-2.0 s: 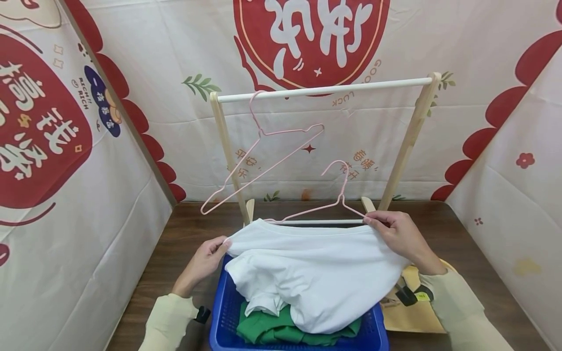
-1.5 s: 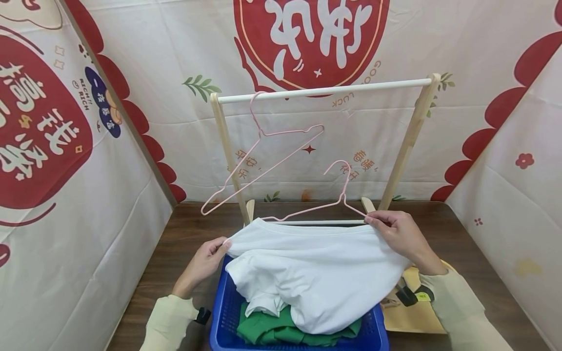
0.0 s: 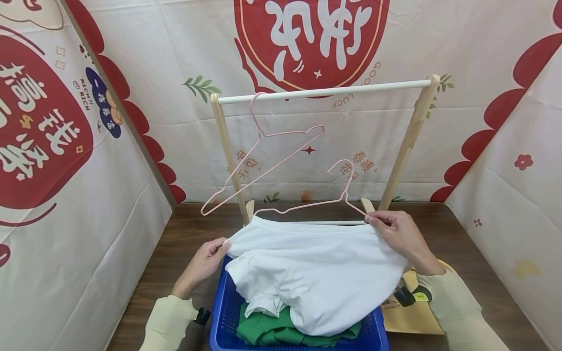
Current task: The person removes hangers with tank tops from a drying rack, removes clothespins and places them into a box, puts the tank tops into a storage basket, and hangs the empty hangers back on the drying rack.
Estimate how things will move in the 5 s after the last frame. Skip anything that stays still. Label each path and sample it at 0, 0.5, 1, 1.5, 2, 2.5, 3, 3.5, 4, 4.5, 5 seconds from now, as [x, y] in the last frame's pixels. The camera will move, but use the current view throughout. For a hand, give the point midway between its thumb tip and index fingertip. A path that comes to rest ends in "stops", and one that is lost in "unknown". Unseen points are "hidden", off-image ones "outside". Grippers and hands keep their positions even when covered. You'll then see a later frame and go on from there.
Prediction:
white tank top: [318, 272] [317, 273] [316, 274] [314, 275] [311, 276] [309, 276] [307, 278] [304, 283] [300, 285] stops
pink wire hanger: [334, 210] [337, 203] [333, 200] [330, 199] [331, 197] [340, 190] [349, 182] [356, 175] [363, 172] [358, 168] [356, 172]
left hand: [242, 246] [244, 247] [244, 248] [242, 248] [240, 249] [240, 250] [238, 259] [235, 268] [230, 276] [235, 279] [242, 280]
right hand: [375, 218] [374, 215] [369, 216] [364, 219] [363, 219] [366, 212] [369, 205] [374, 198] [375, 195] [359, 195] [350, 197]

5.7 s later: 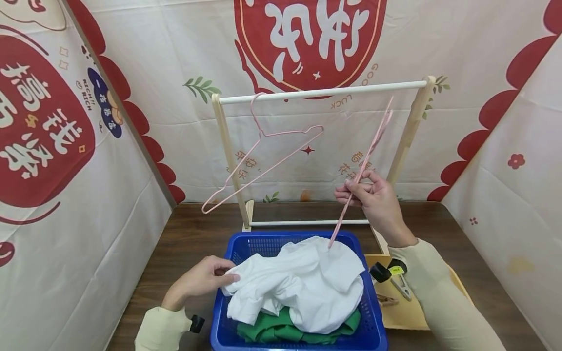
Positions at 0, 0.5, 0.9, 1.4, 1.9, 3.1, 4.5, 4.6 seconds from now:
pink wire hanger: [364, 168] [366, 174] [365, 176] [366, 178] [367, 178] [369, 182] [381, 168] [381, 166]
left hand: [248, 278] [249, 277] [254, 279] [249, 270] [243, 257] [244, 249] stops
right hand: [357, 182] [361, 184] [360, 187] [361, 188] [364, 187] [369, 186] [382, 152] [383, 150]

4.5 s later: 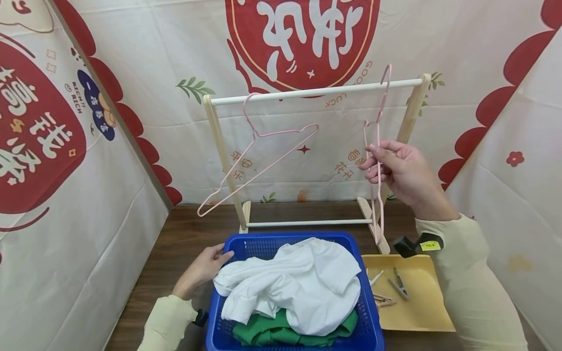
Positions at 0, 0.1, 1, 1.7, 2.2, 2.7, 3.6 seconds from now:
pink wire hanger: [376, 167] [376, 165] [379, 160] [378, 162] [374, 164] [372, 167] [351, 164]

